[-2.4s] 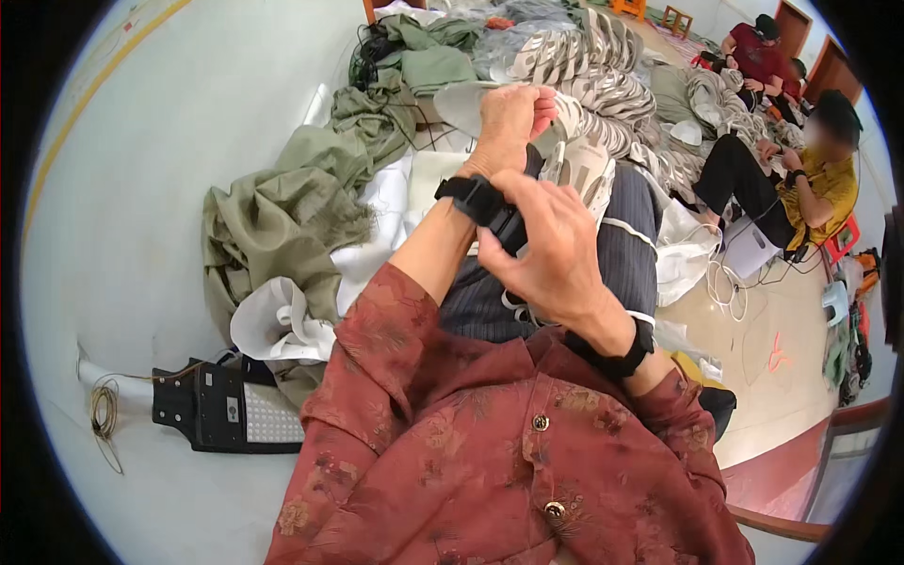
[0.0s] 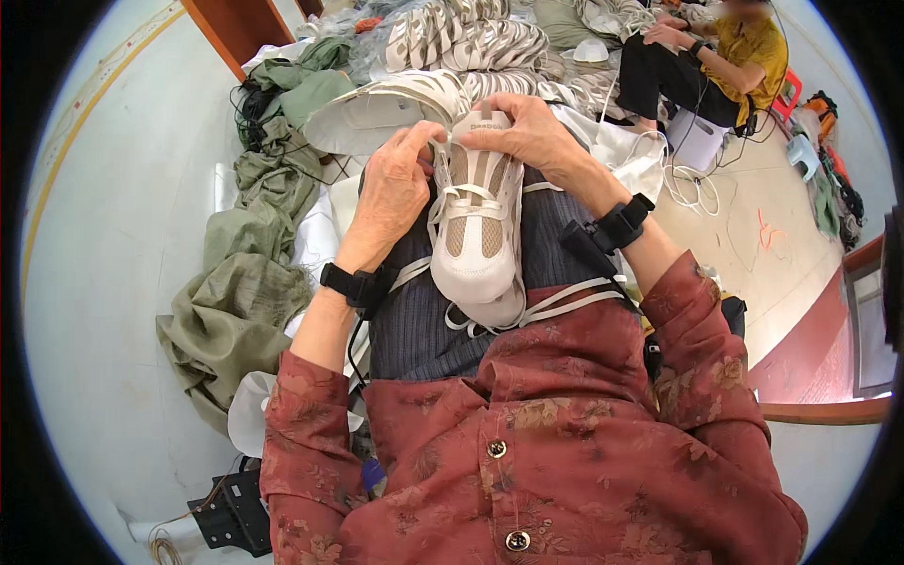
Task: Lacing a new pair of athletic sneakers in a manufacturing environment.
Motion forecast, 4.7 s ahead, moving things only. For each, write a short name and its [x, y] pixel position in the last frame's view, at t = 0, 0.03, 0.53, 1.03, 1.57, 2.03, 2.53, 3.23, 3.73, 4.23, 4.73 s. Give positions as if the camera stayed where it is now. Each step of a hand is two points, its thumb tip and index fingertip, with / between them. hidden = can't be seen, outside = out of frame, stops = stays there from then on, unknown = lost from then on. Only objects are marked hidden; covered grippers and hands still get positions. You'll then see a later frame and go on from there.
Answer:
flat white shoelace: [469, 206] [469, 206] [469, 206] [474, 203] [457, 201] [450, 201] [462, 196] [465, 196] [468, 194] [462, 147] [442, 166]
left hand: [405, 164]/[441, 133] [405, 163]/[439, 134] [406, 173]/[418, 157] [447, 208]/[443, 213] [428, 182]/[426, 192] [451, 190]/[446, 194] [384, 205]/[388, 207] [386, 211]/[394, 192] [426, 175]/[422, 203] [434, 104]/[438, 129] [343, 118]/[351, 134]
right hand: [465, 141]/[473, 126] [468, 139]/[474, 127] [453, 153]/[463, 136] [521, 202]/[519, 184] [497, 183]/[487, 180] [456, 209]/[457, 206] [606, 80]/[597, 84] [642, 194]/[638, 185] [555, 209]/[543, 211] [491, 214]/[484, 201] [479, 202]/[472, 202]

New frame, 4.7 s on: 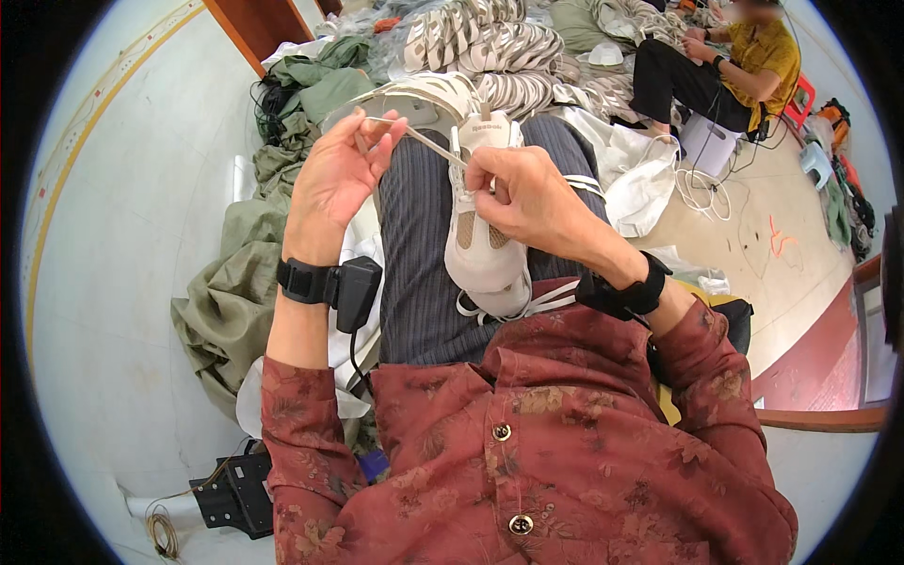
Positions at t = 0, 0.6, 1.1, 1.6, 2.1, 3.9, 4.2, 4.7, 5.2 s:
flat white shoelace: [455, 160] [487, 185] [491, 187] [480, 194] [486, 195] [487, 198] stops
left hand: [362, 113]/[370, 128] [189, 214]/[194, 206] [130, 295]/[133, 283] [92, 358]/[91, 344] [78, 357]/[73, 340] [448, 185]/[447, 185] [429, 415]/[400, 424] outside outside
right hand: [489, 194]/[482, 194] [757, 87]/[728, 55] [776, 120]/[761, 105] [776, 168]/[768, 170] [732, 256]/[733, 258] [563, 209]/[559, 214] [574, 210]/[581, 204] [550, 193]/[551, 193] [524, 194]/[523, 195]

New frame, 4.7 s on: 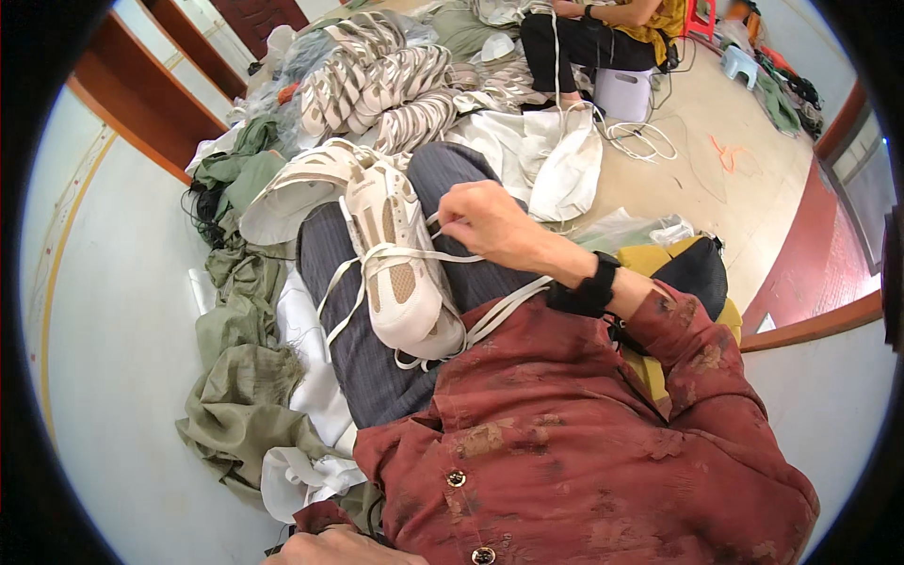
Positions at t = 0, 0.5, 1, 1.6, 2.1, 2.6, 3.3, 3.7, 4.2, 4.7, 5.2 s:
white and beige sneaker upper: [397, 256] [397, 256] [386, 262] [404, 250] [426, 237] [432, 227] [420, 237] [424, 242] [430, 241] [423, 246] [419, 250]
flat white shoelace: [395, 253] [391, 254] [376, 261] [386, 252] [408, 240] [419, 228] [395, 244] [405, 239] [411, 238] [410, 245] [406, 251]
left hand: outside outside [330, 273]/[342, 265] [347, 259]/[350, 244] [366, 252]/[370, 226] [368, 247]/[376, 222] [375, 250]/[382, 227] [372, 254]/[380, 227] [363, 246]/[369, 210] [357, 247]/[366, 225] [363, 261]/[363, 239]
right hand: [447, 223]/[449, 223] [417, 238]/[418, 238] [403, 229]/[405, 226] [410, 229]/[408, 223] [421, 219]/[443, 218] [433, 209]/[446, 209] [337, 168]/[354, 171] [379, 219]/[394, 217] [391, 201]/[398, 207] [404, 236]/[405, 242] [394, 245]/[396, 252]

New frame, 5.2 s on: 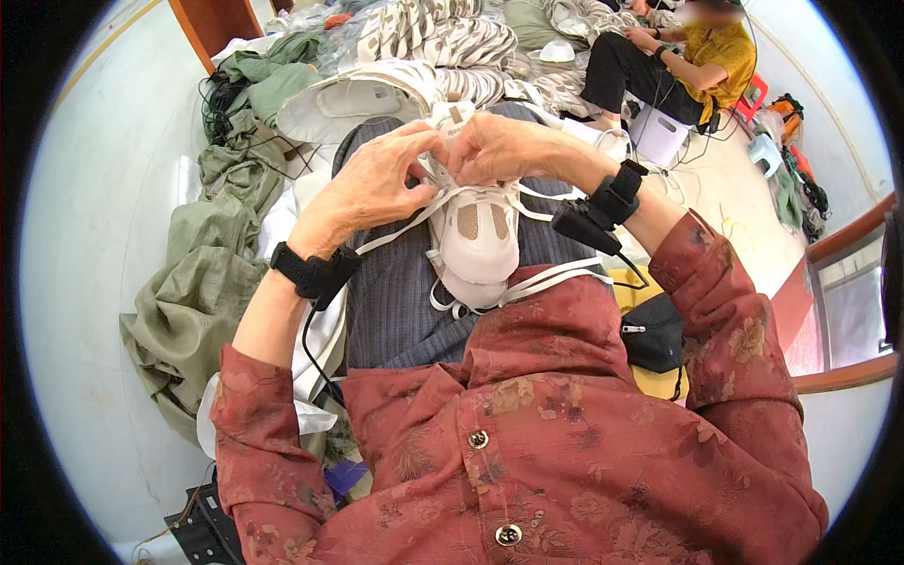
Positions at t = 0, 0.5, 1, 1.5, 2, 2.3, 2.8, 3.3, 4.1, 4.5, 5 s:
flat white shoelace: [473, 191] [474, 192] [475, 190] [475, 193] [474, 184] [464, 195] [466, 184] [479, 177] [454, 180] stops
left hand: [430, 184]/[439, 162] [430, 186]/[438, 164] [433, 189]/[441, 168] [437, 183]/[444, 164] [429, 176]/[438, 162] [426, 179]/[433, 154] [425, 169]/[428, 153] [501, 182]/[490, 174] [157, 150]/[165, 143] [153, 179]/[164, 174] [166, 187]/[175, 182]
right hand: [463, 181]/[462, 188] [460, 186]/[467, 190] [463, 185]/[469, 188] [462, 186]/[463, 188] [478, 155]/[476, 155] [461, 183]/[457, 182] [489, 102]/[495, 101] [496, 125]/[494, 124] [624, 151]/[627, 152] [493, 192]/[500, 191] [489, 143]/[503, 140]

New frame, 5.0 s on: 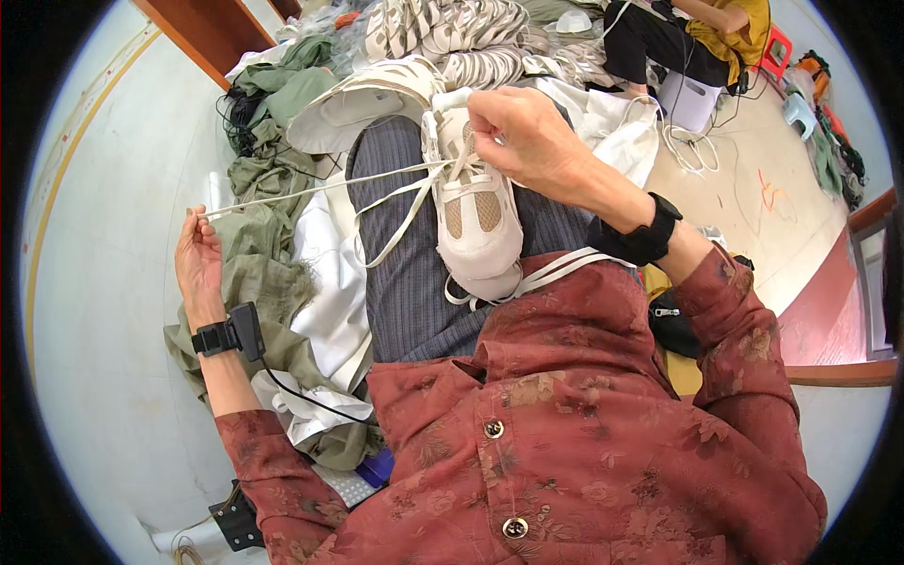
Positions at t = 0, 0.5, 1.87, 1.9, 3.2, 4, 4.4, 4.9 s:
left hand: [190, 212]/[198, 206] [163, 232]/[170, 223] [339, 197]/[341, 177] [376, 202]/[376, 180] [420, 184]/[420, 204] [440, 178]/[442, 164] [438, 161]/[435, 163] [448, 172]/[440, 176]
right hand: [483, 132]/[496, 127] [500, 170]/[495, 164] [481, 158]/[483, 154] [478, 158]/[480, 155] [596, 56]/[581, 52] [684, 106]/[683, 104] [533, 152]/[522, 142] [504, 152]/[508, 161]

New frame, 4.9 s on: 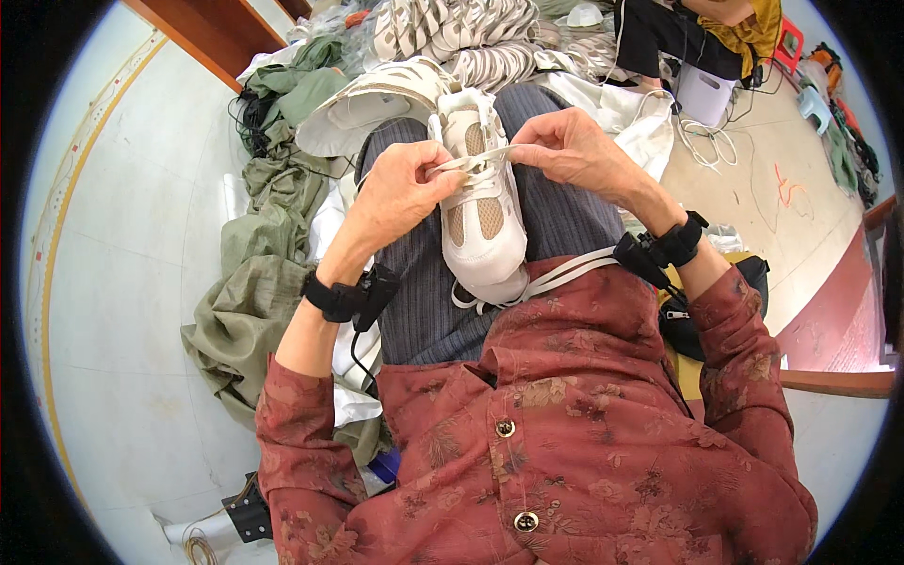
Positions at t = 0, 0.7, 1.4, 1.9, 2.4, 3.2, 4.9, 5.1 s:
left hand: [455, 174]/[447, 178] [451, 161]/[439, 175] [434, 168]/[434, 183] [438, 167]/[440, 183] [440, 167]/[440, 186] [410, 174]/[411, 197] [191, 246]/[196, 234] [177, 278]/[182, 268]
right hand: [511, 153]/[516, 161] [518, 131]/[518, 133] [528, 135]/[524, 139] [490, 183]/[481, 173] [478, 163]/[485, 159] [531, 109]/[525, 111] [704, 79]/[690, 65] [741, 127]/[737, 122]

